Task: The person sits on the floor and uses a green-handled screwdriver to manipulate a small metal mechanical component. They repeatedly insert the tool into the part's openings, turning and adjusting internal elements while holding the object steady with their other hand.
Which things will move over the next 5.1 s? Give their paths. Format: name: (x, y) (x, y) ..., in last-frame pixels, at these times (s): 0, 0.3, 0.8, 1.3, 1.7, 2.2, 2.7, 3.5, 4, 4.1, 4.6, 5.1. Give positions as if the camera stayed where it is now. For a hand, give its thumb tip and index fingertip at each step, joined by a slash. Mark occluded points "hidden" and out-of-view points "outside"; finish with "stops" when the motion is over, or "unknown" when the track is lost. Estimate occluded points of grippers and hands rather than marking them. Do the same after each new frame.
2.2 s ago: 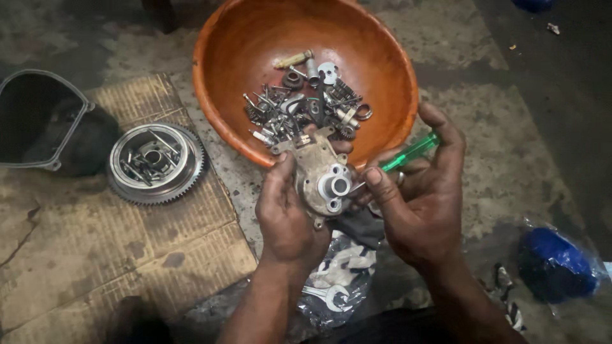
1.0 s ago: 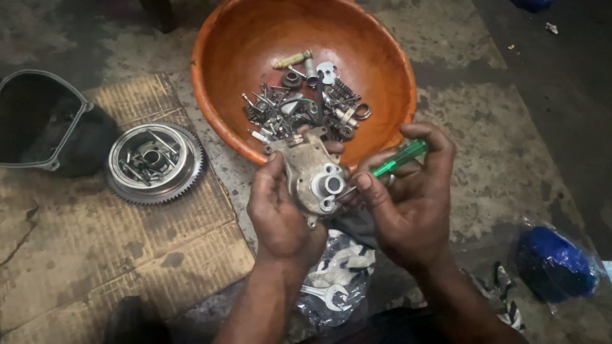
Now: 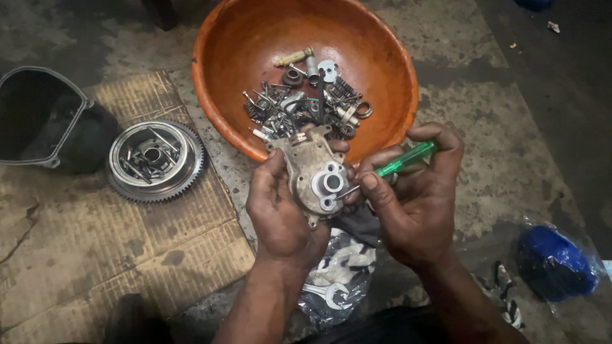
green-handled screwdriver: (387, 170) (374, 175) (389, 169) (378, 177) (383, 173) (382, 174) (384, 170) (396, 176) (424, 164) (421, 165) (412, 165) (410, 162)
metal engine housing with cable: (314, 176) (311, 176) (313, 175) (313, 178) (314, 178) (315, 178) (311, 177) (299, 176) (325, 184) (327, 185) (329, 188) (330, 189)
left hand: (272, 154)/(314, 125) (270, 156)/(313, 131) (269, 152)/(314, 126) (269, 152)/(317, 130) (272, 155)/(321, 130) (272, 154)/(321, 132) (269, 153)/(316, 128) (252, 171)/(285, 133) (276, 166)/(337, 149) (277, 166)/(338, 148) (281, 166)/(342, 152) (285, 167)/(344, 155)
right hand: (367, 173)/(409, 133) (355, 179)/(394, 140) (370, 173)/(411, 136) (359, 182)/(401, 150) (367, 177)/(408, 147) (364, 180)/(405, 150) (368, 172)/(407, 133) (370, 179)/(434, 140) (403, 160)/(467, 118) (400, 165)/(464, 120) (391, 163)/(448, 127) (392, 156)/(438, 123)

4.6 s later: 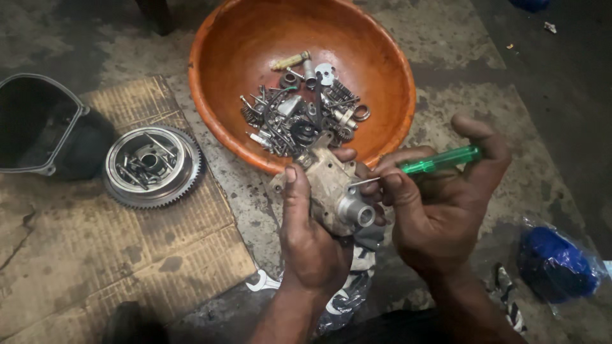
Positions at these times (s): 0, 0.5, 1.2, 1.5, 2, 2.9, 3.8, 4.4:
green-handled screwdriver: (414, 168) (412, 165) (411, 169) (441, 151) (437, 165) (398, 185) (403, 165) (392, 174)
metal engine housing with cable: (331, 191) (331, 192) (331, 192) (345, 202) (353, 200) (348, 200) (342, 193) (350, 197)
left hand: (282, 170)/(343, 155) (286, 170)/(345, 158) (287, 170)/(344, 158) (289, 173)/(368, 169) (309, 166)/(359, 171) (312, 183)/(352, 190) (296, 165)/(342, 165) (329, 169)/(358, 185)
right hand: (393, 166)/(450, 130) (393, 158)/(439, 126) (389, 166)/(439, 142) (421, 147)/(466, 112) (415, 159)/(476, 142) (381, 186)/(424, 186) (389, 163)/(431, 148) (376, 172)/(415, 164)

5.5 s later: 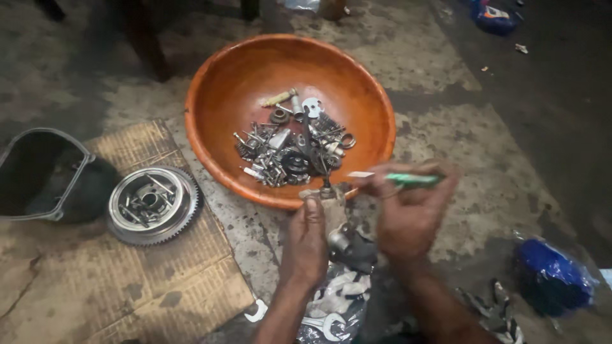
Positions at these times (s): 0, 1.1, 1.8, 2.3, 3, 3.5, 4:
green-handled screwdriver: (396, 178) (364, 200) (352, 205) (354, 203) (362, 210) (359, 212) (349, 219)
metal engine housing with cable: (332, 218) (313, 214) (313, 215) (314, 220) stops
left hand: (313, 199)/(337, 213) (282, 210)/(316, 190) (291, 212)/(315, 189) (291, 215)/(320, 191) (305, 219)/(332, 193) (294, 216)/(324, 194) (296, 216)/(327, 191)
right hand: (365, 182)/(395, 171) (343, 200)/(382, 189) (333, 204)/(368, 195) (336, 207)/(372, 198) (343, 206)/(381, 207) (340, 211)/(380, 211) (328, 213)/(363, 225)

